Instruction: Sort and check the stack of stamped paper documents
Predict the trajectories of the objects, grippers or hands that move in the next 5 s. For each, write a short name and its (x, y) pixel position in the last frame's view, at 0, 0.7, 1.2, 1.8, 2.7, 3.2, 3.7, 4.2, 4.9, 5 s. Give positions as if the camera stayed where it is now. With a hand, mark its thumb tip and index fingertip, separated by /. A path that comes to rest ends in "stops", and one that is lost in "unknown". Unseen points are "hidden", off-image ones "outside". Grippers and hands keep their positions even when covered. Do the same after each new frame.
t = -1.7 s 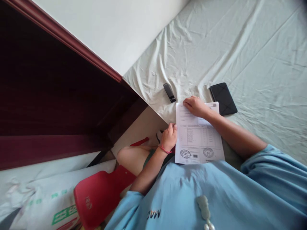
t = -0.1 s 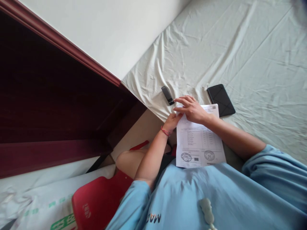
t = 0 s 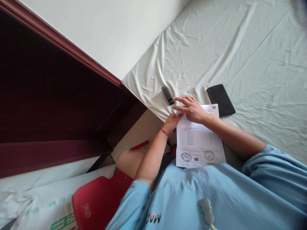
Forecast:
stack of stamped paper documents: (200, 135) (199, 135) (200, 136) (201, 136) (201, 136) (201, 135) (201, 136) (201, 135) (199, 129) (200, 128)
left hand: (184, 112)/(182, 120) (180, 110)/(182, 116) (179, 111)/(180, 117) (178, 111)/(179, 117) (178, 107)/(178, 114) (177, 108)/(178, 114) (177, 107)/(179, 114) (180, 109)/(180, 116) (180, 141)/(178, 149) (180, 144)/(179, 152)
right hand: (184, 111)/(172, 110) (181, 106)/(178, 108) (181, 108)/(174, 106) (181, 108)/(174, 107) (181, 107)/(180, 110) (180, 109)/(175, 108) (179, 109)/(175, 109) (181, 104)/(181, 107) (179, 99)/(180, 102) (180, 97)/(181, 100)

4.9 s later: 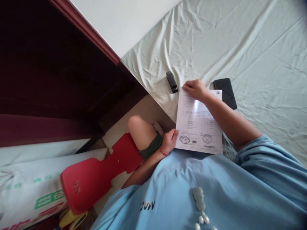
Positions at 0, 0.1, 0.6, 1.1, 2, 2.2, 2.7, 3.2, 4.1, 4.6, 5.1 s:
stack of stamped paper documents: (200, 120) (200, 119) (198, 121) (197, 123) (195, 124) (197, 125) (197, 126) (191, 123) (196, 117) (198, 113) (199, 113)
left hand: (179, 130)/(175, 138) (179, 133)/(176, 140) (175, 139)/(171, 148) (173, 146)/(171, 152) (180, 108)/(178, 117) (182, 111)/(179, 119) (184, 111)/(177, 120) (171, 107)/(172, 117) (174, 105)/(177, 105) (176, 103)/(179, 101) (178, 102)/(180, 101)
right hand: (183, 87)/(184, 91) (185, 86)/(185, 89) (186, 88)/(187, 91) (186, 90)/(187, 94) (182, 89)/(184, 94) (182, 92)/(186, 96) (182, 92)/(186, 97) (187, 91)/(189, 96) (190, 86)/(190, 90) (191, 83)/(190, 86) (169, 73)/(167, 70)

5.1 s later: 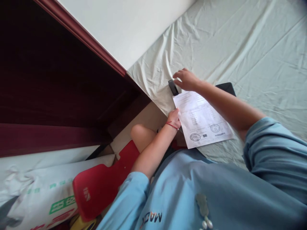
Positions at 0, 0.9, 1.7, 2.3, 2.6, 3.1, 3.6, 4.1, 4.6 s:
stack of stamped paper documents: (202, 118) (198, 117) (186, 124) (187, 119) (190, 111) (190, 115) stops
left hand: (181, 108)/(182, 107) (180, 108)/(182, 109) (166, 114)/(167, 118) (164, 112)/(166, 113) unknown
right hand: (171, 81)/(169, 78) (161, 87)/(160, 87) (200, 95)/(201, 93) (199, 106)/(201, 110) (207, 102)/(208, 107) (206, 105)/(206, 109) stops

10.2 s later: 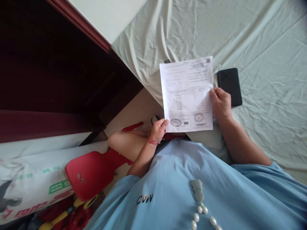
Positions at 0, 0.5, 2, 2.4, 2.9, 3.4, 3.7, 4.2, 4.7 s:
stack of stamped paper documents: (188, 97) (186, 97) (189, 96) (188, 95) (187, 97) (186, 99) (184, 103) (195, 66) (197, 69)
left hand: (169, 120)/(166, 128) (168, 122)/(167, 130) (171, 128)/(174, 129) (170, 127)/(172, 130) (170, 126)/(172, 129) (168, 123)/(169, 123) (165, 114)/(167, 112) (165, 98)/(173, 91) (171, 91)/(179, 79)
right hand: (209, 88)/(208, 96) (205, 92)/(207, 99) (209, 92)/(208, 97) (207, 92)/(209, 98) (206, 90)/(207, 98) (203, 94)/(204, 98) (202, 96)/(202, 98) (209, 94)/(206, 83) (207, 93)/(204, 82)

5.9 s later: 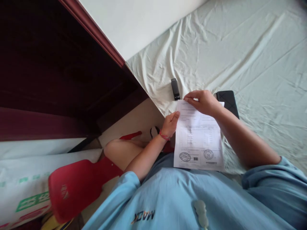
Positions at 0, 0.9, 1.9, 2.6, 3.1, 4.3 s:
stack of stamped paper documents: (199, 135) (199, 135) (199, 138) (198, 133) (201, 125) (201, 122)
left hand: (180, 111)/(185, 117) (180, 105)/(182, 113) (186, 111)/(186, 112) (182, 104)/(182, 112) (176, 106)/(173, 104) unknown
right hand: (186, 98)/(183, 101) (184, 103)/(186, 108) (183, 110)/(172, 112) (184, 103)/(184, 107) (183, 97)/(183, 100) (184, 94)/(173, 93)

